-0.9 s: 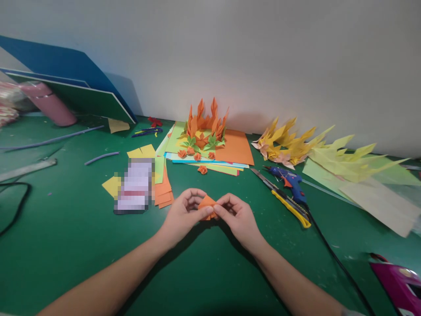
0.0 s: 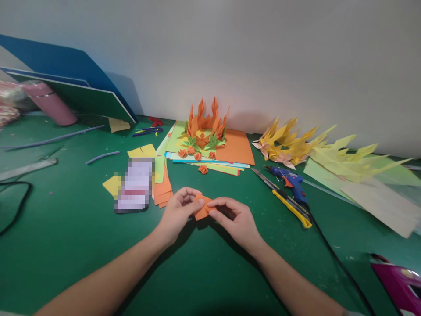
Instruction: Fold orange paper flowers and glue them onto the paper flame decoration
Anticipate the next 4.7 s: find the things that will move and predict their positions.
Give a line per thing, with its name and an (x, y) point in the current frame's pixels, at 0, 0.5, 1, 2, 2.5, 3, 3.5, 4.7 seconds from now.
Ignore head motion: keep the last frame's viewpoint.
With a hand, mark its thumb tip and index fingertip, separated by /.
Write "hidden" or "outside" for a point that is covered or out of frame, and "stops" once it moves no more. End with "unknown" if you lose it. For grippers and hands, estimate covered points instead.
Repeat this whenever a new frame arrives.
small folded orange origami paper: (203, 207) (210, 209) (212, 212) (210, 215) (208, 212) (210, 207) (207, 206) (212, 206)
left hand: (208, 200)/(199, 197) (214, 205)/(203, 203) (215, 207)/(204, 207) (215, 210)/(203, 209) (212, 208)/(203, 204) (212, 203)/(202, 196) (209, 200)/(199, 192) (215, 206)/(208, 198)
right hand: (209, 212)/(209, 208) (216, 202)/(217, 206) (216, 202)/(218, 208) (215, 205)/(215, 210) (215, 203)/(216, 211) (218, 201)/(219, 205) (212, 205)/(218, 207) (217, 206)/(218, 205)

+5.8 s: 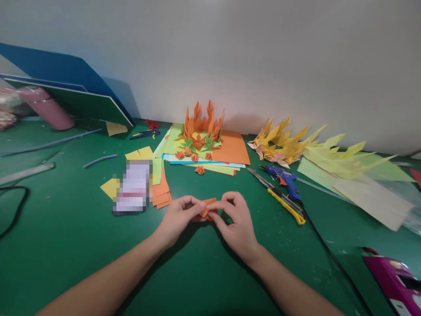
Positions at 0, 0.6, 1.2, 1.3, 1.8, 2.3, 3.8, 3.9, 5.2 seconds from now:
small folded orange origami paper: (208, 208) (208, 210) (215, 212) (216, 211) (208, 213) (210, 216) (211, 216) (211, 216) (211, 222)
left hand: (211, 204)/(203, 210) (212, 202)/(209, 212) (218, 207)/(219, 215) (219, 206)/(219, 215) (213, 205)/(211, 214) (215, 208)/(216, 215) (220, 222)/(218, 215) (221, 223)/(220, 217) (214, 216)/(218, 221)
right hand: (212, 209)/(207, 210) (208, 216)/(207, 214) (216, 216)/(213, 213) (216, 217)/(214, 214) (212, 217)/(208, 215) (212, 217)/(210, 215) (216, 215)/(211, 219) (216, 214)/(211, 220) (217, 213)/(216, 211)

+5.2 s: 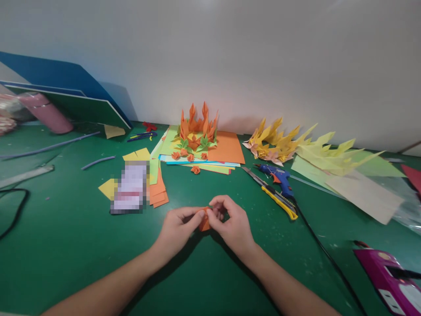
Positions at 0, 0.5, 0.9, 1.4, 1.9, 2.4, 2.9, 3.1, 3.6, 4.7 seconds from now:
small folded orange origami paper: (205, 219) (206, 217) (207, 220) (205, 205) (205, 208) (202, 205) (204, 215) (205, 214) (206, 211) (203, 210)
left hand: (207, 213)/(212, 218) (207, 214)/(205, 214) (208, 215)/(201, 221) (205, 206)/(195, 207) (205, 208)/(193, 208) (203, 204)/(199, 201) (206, 208)/(202, 207) (206, 209)/(204, 208) (210, 214)/(203, 205) (206, 207)/(210, 207)
right hand: (210, 210)/(210, 209) (207, 214)/(208, 216) (206, 216)/(206, 221) (212, 210)/(213, 200) (208, 214)/(209, 216) (205, 220)/(199, 216) (213, 217)/(206, 215) (215, 217)/(209, 209) (215, 216)/(214, 205) (209, 218)/(203, 210)

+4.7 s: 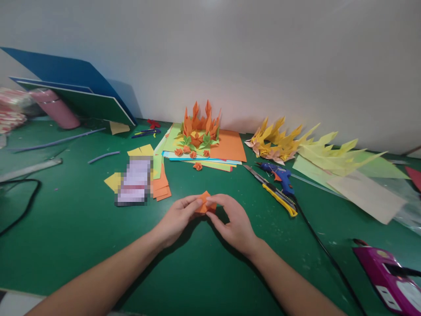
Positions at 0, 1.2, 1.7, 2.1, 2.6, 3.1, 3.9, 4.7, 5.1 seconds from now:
left hand: (208, 200)/(211, 201) (207, 199)/(207, 203) (211, 202)/(214, 202) (213, 205)/(216, 204) (212, 204)/(209, 203) (212, 205)/(205, 204) (210, 204)/(200, 199) (205, 199)/(200, 201) (206, 197)/(200, 192)
right hand: (210, 211)/(204, 202) (209, 208)/(204, 212) (212, 203)/(210, 209) (211, 204)/(212, 210) (208, 206)/(211, 201) (212, 206)/(212, 206) (212, 207)/(208, 206) (205, 216)/(203, 205) (208, 211)/(205, 203)

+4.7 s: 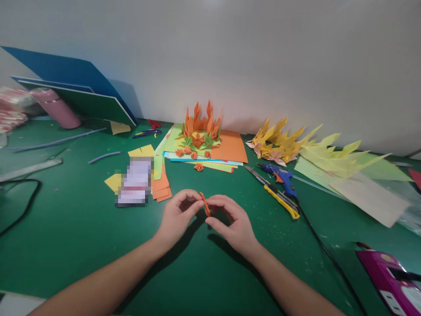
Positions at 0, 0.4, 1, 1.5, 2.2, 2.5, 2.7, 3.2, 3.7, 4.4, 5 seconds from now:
left hand: (206, 201)/(201, 202) (208, 199)/(201, 193) (210, 205)/(206, 202) (212, 210)/(211, 206) (212, 212)/(209, 211) (213, 212)/(209, 210) (212, 210)/(209, 210) (211, 209)/(205, 208) (211, 209)/(203, 206) (209, 205)/(199, 197) (211, 211)/(210, 196)
right hand: (207, 218)/(205, 207) (209, 212)/(206, 205) (209, 212)/(206, 207) (217, 204)/(216, 207) (214, 207)/(217, 211) (214, 208)/(216, 212) (213, 208)/(216, 209) (212, 206)/(214, 212) (210, 210)/(213, 212) (213, 210)/(205, 211) (211, 209)/(209, 208)

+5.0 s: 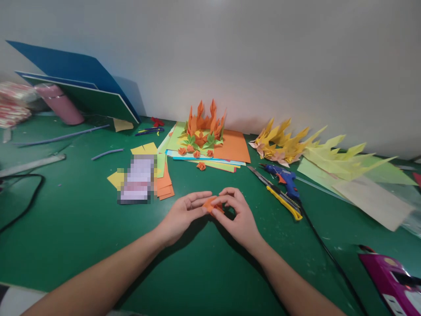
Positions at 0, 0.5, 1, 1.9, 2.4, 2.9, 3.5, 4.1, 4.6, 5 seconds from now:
small folded orange origami paper: (212, 206) (212, 208) (213, 207) (210, 205) (208, 198) (207, 195) (201, 188) stops
left hand: (214, 209)/(213, 195) (218, 212)/(215, 197) (215, 208)/(214, 199) (210, 203)/(207, 195) (210, 196)/(204, 197) (207, 192)/(199, 187) (204, 183)/(199, 191) (203, 185)/(201, 191) (206, 186)/(205, 192) (209, 188)/(204, 193)
right hand: (214, 208)/(212, 206) (215, 207)/(214, 208) (214, 205)/(216, 209) (209, 203)/(214, 192) (206, 194)/(211, 182) (202, 193)/(207, 181) (206, 189)/(202, 192) (204, 193)/(200, 195) (207, 192)/(207, 196) (206, 192)/(208, 196)

